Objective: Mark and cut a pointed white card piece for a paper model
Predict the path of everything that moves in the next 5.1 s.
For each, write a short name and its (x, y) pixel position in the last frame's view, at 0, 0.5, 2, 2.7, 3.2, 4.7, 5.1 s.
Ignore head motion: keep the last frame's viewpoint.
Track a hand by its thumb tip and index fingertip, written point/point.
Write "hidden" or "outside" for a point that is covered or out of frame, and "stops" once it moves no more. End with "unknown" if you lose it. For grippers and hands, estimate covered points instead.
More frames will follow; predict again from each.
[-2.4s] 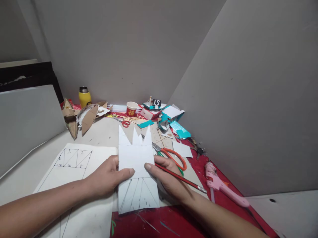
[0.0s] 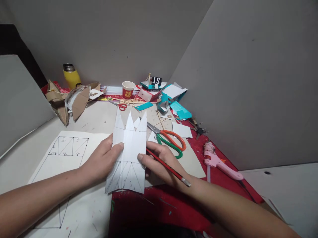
pointed white card piece: (128, 151) (129, 153) (135, 126) (134, 126) (129, 132) (133, 147) (132, 148)
red pencil: (167, 167) (167, 167) (180, 160) (179, 156) (173, 152) (219, 188) (191, 193)
clear plastic ruler: hidden hidden hidden (155, 169) (155, 169) (161, 136) (144, 158)
left hand: (126, 142)/(130, 135) (126, 142)/(129, 137) (131, 148)/(135, 148) (133, 149)/(135, 145) (121, 135)/(119, 134) (126, 150)/(118, 150) (117, 135)/(115, 140)
right hand: (137, 158)/(133, 156) (137, 159)/(133, 158) (145, 148)/(147, 152) (144, 144)/(146, 148) (142, 143)/(141, 146) (183, 157)/(177, 154) (168, 177)/(161, 164)

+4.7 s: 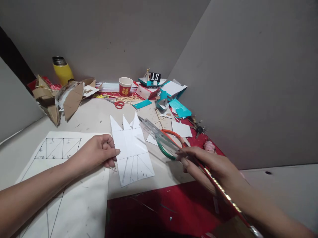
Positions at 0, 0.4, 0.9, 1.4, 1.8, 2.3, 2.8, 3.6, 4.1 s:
red pencil: (226, 196) (194, 201) (194, 206) (181, 204) (179, 205) (177, 203) (177, 203) (174, 201) (191, 208)
clear plastic ruler: (161, 138) (143, 166) (144, 175) (140, 178) (139, 176) (138, 178) (139, 177) (140, 180) (141, 176)
left hand: (123, 153)/(114, 152) (112, 138)/(110, 143) (119, 174)/(131, 166) (135, 204)/(133, 185) (130, 200)/(133, 181) (129, 200)/(131, 181) (129, 202)/(133, 180) (129, 205)/(133, 182) (127, 206)/(134, 182)
right hand: (185, 160)/(178, 157) (168, 182)/(161, 169) (171, 191)/(161, 173) (167, 193)/(157, 181) (166, 194)/(156, 181) (164, 191)/(155, 181) (164, 192)/(156, 181) (162, 205)/(155, 188) (166, 185)/(157, 172)

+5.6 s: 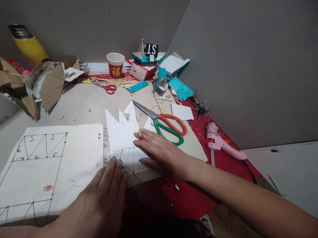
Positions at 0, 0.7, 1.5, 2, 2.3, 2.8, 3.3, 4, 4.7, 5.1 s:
pointed white card piece: (124, 140) (124, 140) (124, 140) (124, 140) (124, 140) (124, 140) (123, 139) (123, 135) (122, 134) (121, 133)
red pencil: (160, 163) (160, 161) (159, 163) (161, 159) (162, 159) (161, 159) (174, 153) (143, 144) (142, 144) (140, 141)
left hand: (120, 195)/(128, 176) (125, 196)/(127, 174) (130, 194)/(125, 170) (128, 195)/(125, 169) (130, 194)/(125, 169) (129, 194)/(125, 170) (132, 191)/(126, 171) (127, 193)/(128, 171) (127, 191)/(127, 170) (126, 189)/(126, 171)
right hand: (141, 160)/(134, 145) (141, 160)/(134, 145) (140, 160)/(134, 145) (144, 159)/(133, 143) (145, 159)/(134, 143) (145, 159)/(134, 143) (134, 152)/(120, 151) (118, 150)/(119, 155) stops

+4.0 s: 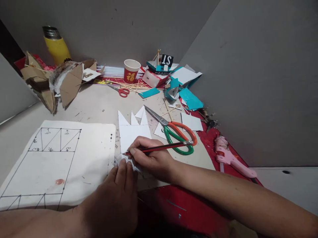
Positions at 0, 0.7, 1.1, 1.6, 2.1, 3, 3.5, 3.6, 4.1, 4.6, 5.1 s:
pointed white card piece: (134, 137) (133, 136) (132, 135) (132, 135) (132, 135) (134, 141) (135, 143) stops
red pencil: (158, 148) (157, 148) (154, 145) (156, 141) (156, 142) (165, 154) (179, 166) (182, 169) (189, 178) (194, 187) (232, 195)
right hand: (131, 151)/(132, 156) (130, 152)/(130, 156) (130, 150)/(132, 155) (130, 152)/(134, 156) (133, 154)/(136, 157) (140, 158)/(143, 165) (148, 168)/(150, 176) (150, 170)/(151, 178) (154, 176)/(154, 185) (153, 176)/(155, 186) (176, 160)/(163, 159)

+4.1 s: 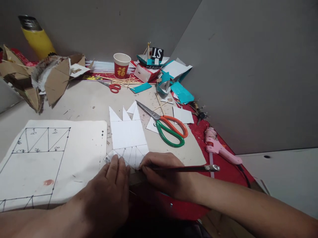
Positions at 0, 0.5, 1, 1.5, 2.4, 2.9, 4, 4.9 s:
pointed white card piece: (128, 138) (128, 139) (128, 139) (128, 139) (128, 139) (128, 139) (117, 118) (138, 107)
red pencil: (178, 169) (182, 177) (215, 182) (181, 204) (180, 232) (203, 159) (207, 172) (207, 167)
clear plastic ruler: (134, 175) (134, 175) (136, 174) (140, 182) (127, 204) (164, 129) (149, 189) hidden
left hand: (130, 187)/(129, 169) (127, 195)/(130, 171) (126, 191)/(129, 172) (117, 189)/(121, 190) (111, 130)/(107, 121) (107, 128)/(107, 123) (98, 118)/(112, 107) (126, 152)/(131, 144)
right hand: (145, 170)/(145, 178) (144, 170)/(146, 180) (165, 152)/(153, 153) (162, 208)/(154, 176) (169, 216)/(152, 209) (171, 150)/(173, 148) (146, 140)/(134, 136) (153, 131)/(143, 123)

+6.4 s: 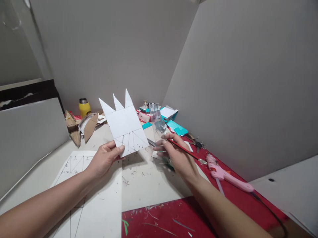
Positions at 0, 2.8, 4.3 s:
pointed white card piece: (125, 126) hidden (141, 165)
red pencil: (185, 149) (177, 193) (205, 194)
clear plastic ruler: (160, 127) (154, 200) (156, 178)
right hand: (162, 139)/(162, 138) (175, 199)/(169, 198) (182, 180)/(173, 165)

